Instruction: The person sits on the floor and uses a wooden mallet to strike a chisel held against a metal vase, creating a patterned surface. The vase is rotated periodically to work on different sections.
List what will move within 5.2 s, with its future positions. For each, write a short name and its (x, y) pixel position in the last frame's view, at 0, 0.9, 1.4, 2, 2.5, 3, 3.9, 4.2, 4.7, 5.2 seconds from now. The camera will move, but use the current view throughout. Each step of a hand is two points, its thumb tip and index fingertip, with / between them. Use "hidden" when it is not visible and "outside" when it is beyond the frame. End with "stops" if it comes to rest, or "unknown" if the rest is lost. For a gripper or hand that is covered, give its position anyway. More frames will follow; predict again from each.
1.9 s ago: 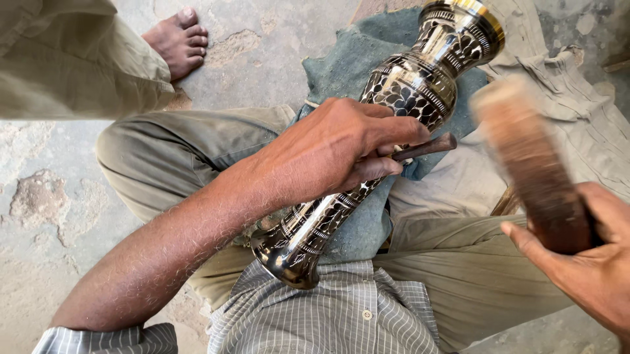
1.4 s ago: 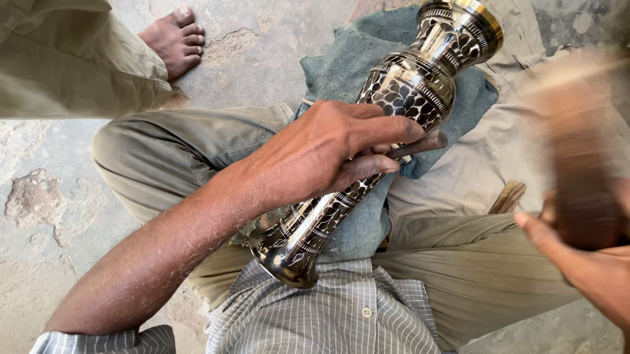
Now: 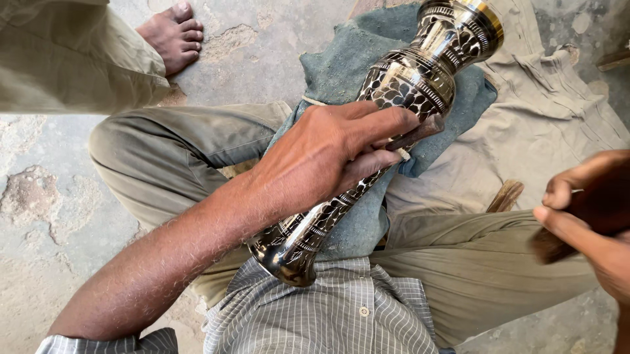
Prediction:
wooden mallet stick: (596, 211) (527, 154) (527, 150) (612, 131) (607, 202) (603, 143) (606, 235) (604, 217) (384, 255) (373, 247)
metal chisel: (411, 136) (416, 138) (416, 137) (412, 134) (410, 137) (406, 138) (414, 139) (399, 149) (255, 187) (288, 158)
engraved black and brass vase: (379, 140) (379, 140) (379, 140) (379, 140) (379, 140) (379, 140) (379, 140) (379, 140) (379, 140) (399, 125)
left hand: (399, 160)/(419, 120) (396, 163)/(417, 121) (395, 166)/(414, 123) (405, 161)/(419, 117) (398, 168)/(414, 122) (395, 167)/(418, 120) (399, 167)/(418, 126) (393, 173)/(405, 138) (270, 196)/(257, 178) (307, 169)/(296, 156)
right hand: (553, 204)/(566, 193) (553, 206)/(549, 168) (555, 211)/(544, 177) (554, 189)/(569, 161) (577, 193)/(593, 175) (553, 203)/(564, 194) (581, 217)/(594, 213) (536, 250)/(559, 222) (384, 283)/(392, 261) (350, 281)/(356, 247)

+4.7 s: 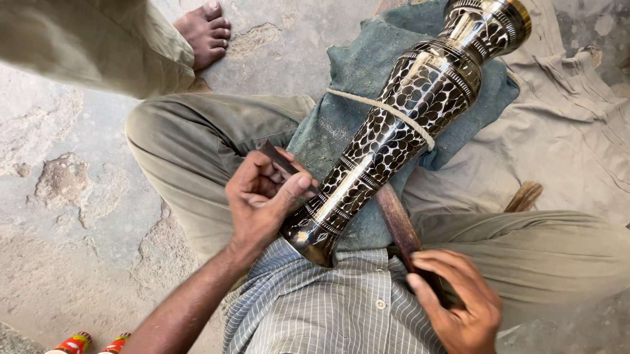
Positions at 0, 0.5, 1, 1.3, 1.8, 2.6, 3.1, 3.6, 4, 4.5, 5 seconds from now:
wooden mallet stick: (408, 241) (398, 232) (423, 252) (566, 261) (572, 164) (529, 201) (554, 195) (613, 210) (610, 214) (544, 219) (551, 220)
metal chisel: (288, 167) (320, 141) (375, 150) (392, 145) (430, 164) (438, 180) (441, 179) (442, 180) (442, 182) (439, 185) (438, 187)
engraved black and brass vase: (402, 128) (427, 113) stops
left hand: (302, 176)/(290, 159) (338, 151)/(328, 139) (373, 180)/(368, 155) (388, 176)/(390, 154) (427, 186)/(438, 151) (426, 201)/(450, 160) (427, 201)/(453, 159) (425, 204)/(459, 169) (423, 206)/(461, 172) (417, 209)/(463, 174) (417, 207)/(459, 175)
right hand: (407, 268)/(416, 246) (374, 265)/(381, 231) (416, 284)/(433, 267) (472, 270)/(506, 244) (503, 239)/(515, 212) (560, 246)/(564, 215) (552, 241)/(565, 216) (548, 242)/(568, 219) (536, 240)/(556, 229) (541, 252)/(559, 233) (542, 247)/(565, 240)

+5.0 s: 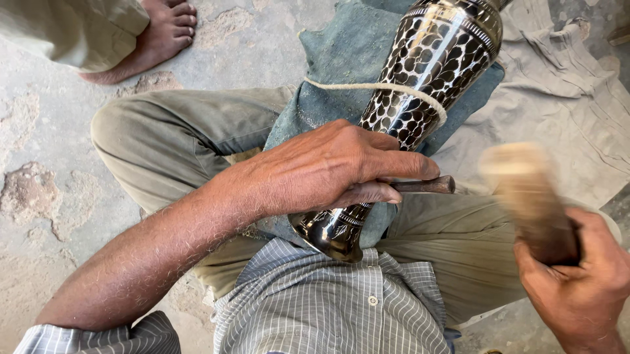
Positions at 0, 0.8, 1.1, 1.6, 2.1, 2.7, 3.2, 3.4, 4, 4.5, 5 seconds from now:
wooden mallet stick: (532, 205) (582, 228) (609, 186) (519, 206) (569, 205) (524, 219) (568, 221) (545, 219) (550, 239) (615, 149) (595, 244)
metal chisel: (419, 186) (398, 170) (395, 174) (390, 178) (391, 180) (391, 184) (390, 185) (390, 185) (413, 161) (428, 165) (417, 174)
left hand: (399, 207)/(440, 172) (384, 199)/(410, 153) (380, 201)/(410, 160) (370, 205)/(405, 167) (368, 206)/(407, 172) (367, 209)/(408, 174) (369, 207)/(411, 174) (369, 207)/(412, 174) (401, 192)/(423, 148) (407, 196)/(423, 154) (401, 199)/(427, 160)
right hand: (523, 231)/(545, 224) (522, 214)/(554, 199) (527, 232)/(541, 216) (526, 242)/(549, 224) (532, 235)/(548, 232) (534, 247)/(556, 233) (544, 245)/(561, 241) (537, 247)/(561, 237) (432, 224)/(469, 205) (557, 213)/(578, 186) (550, 235)/(587, 213)

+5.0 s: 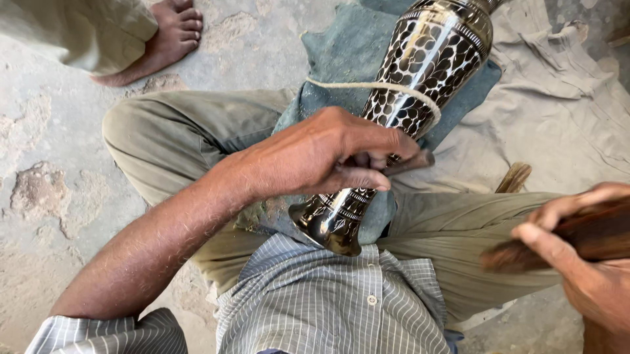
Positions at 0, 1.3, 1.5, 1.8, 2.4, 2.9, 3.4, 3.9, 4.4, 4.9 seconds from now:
wooden mallet stick: (581, 236) (616, 101) (572, 74) (593, 198) (573, 249) (351, 274) (334, 298) (579, 213) (521, 216) (502, 215)
metal chisel: (404, 166) (372, 150) (367, 140) (403, 165) (421, 179) (313, 154) (301, 135) (431, 160) (442, 181) (442, 178)
left hand: (389, 190)/(414, 153) (369, 180)/(381, 139) (367, 173)/(371, 126) (393, 192)/(401, 156) (406, 202)/(418, 170) (325, 162)/(311, 138) (315, 138)/(301, 119) (422, 183)/(445, 147) (416, 175)/(466, 167) (416, 191)/(463, 164)
right hand: (538, 228)/(573, 206) (573, 178)/(602, 145) (563, 162)/(574, 126) (544, 191)/(558, 178) (548, 218)/(547, 219) (382, 268)/(400, 245) (354, 267)/(354, 257) (504, 261)/(537, 221) (466, 261)/(486, 241) (476, 260)/(497, 245)

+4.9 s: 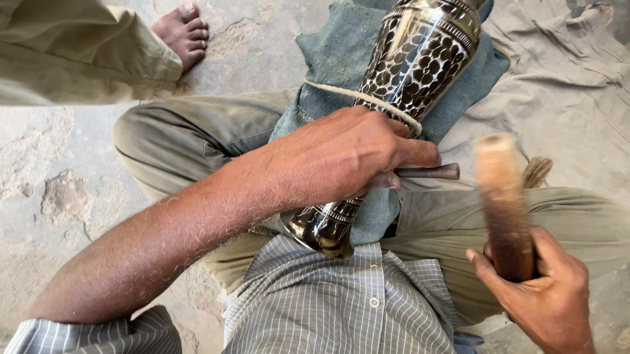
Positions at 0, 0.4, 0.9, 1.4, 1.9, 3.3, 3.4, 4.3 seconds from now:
wooden mallet stick: (505, 211) (577, 247) (595, 190) (585, 167) (571, 156) (527, 165) (591, 135) (522, 113)
metal chisel: (423, 172) (419, 166) (417, 162) (410, 154) (403, 149) (384, 148) (374, 146) (369, 148)
left hand: (397, 186)/(445, 156) (396, 184)/(445, 154) (399, 185)/(435, 145) (393, 181)/(431, 139) (385, 176)/(418, 134) (373, 167)/(392, 126) (370, 169)/(384, 121) (372, 171)/(365, 131)
right hand: (478, 260)/(500, 244) (509, 238)/(530, 235) (522, 236)/(537, 229) (519, 223)/(541, 216) (527, 214)/(549, 207) (544, 208)/(560, 205) (545, 203)/(564, 200) (581, 178)/(589, 131)

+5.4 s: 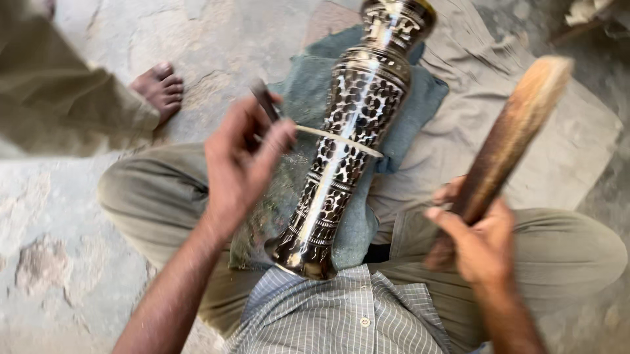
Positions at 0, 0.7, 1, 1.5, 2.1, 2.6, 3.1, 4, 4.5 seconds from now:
wooden mallet stick: (500, 157) (387, 206) (443, 237) (465, 242) (522, 283) (574, 268) (563, 266) (535, 284) (586, 308)
metal chisel: (270, 110) (356, 98) (384, 94) (422, 89) (467, 183) (525, 213) (530, 231) (537, 238) (534, 241)
engraved black and brass vase: (346, 140) (330, 143) (402, 175) (460, 176) (495, 183) stops
blue cloth-covered work stand: (330, 143) (349, 158) (412, 184) (428, 178) (459, 185) stops
left hand: (288, 127)/(277, 104) (321, 53)/(320, 61) (406, 85)/(410, 87) (444, 78)/(432, 78) (472, 213)/(465, 197) (508, 232)/(533, 208) (513, 241)/(543, 227) (513, 246)/(559, 232) (512, 235)/(555, 241)
right hand: (432, 213)/(445, 191) (372, 219)/(375, 203) (415, 228)/(427, 214) (447, 243)/(450, 237) (477, 303)/(487, 285) (490, 300)/(523, 266) (526, 297)/(542, 287) (535, 309)/(553, 300) (538, 301)/(552, 303)

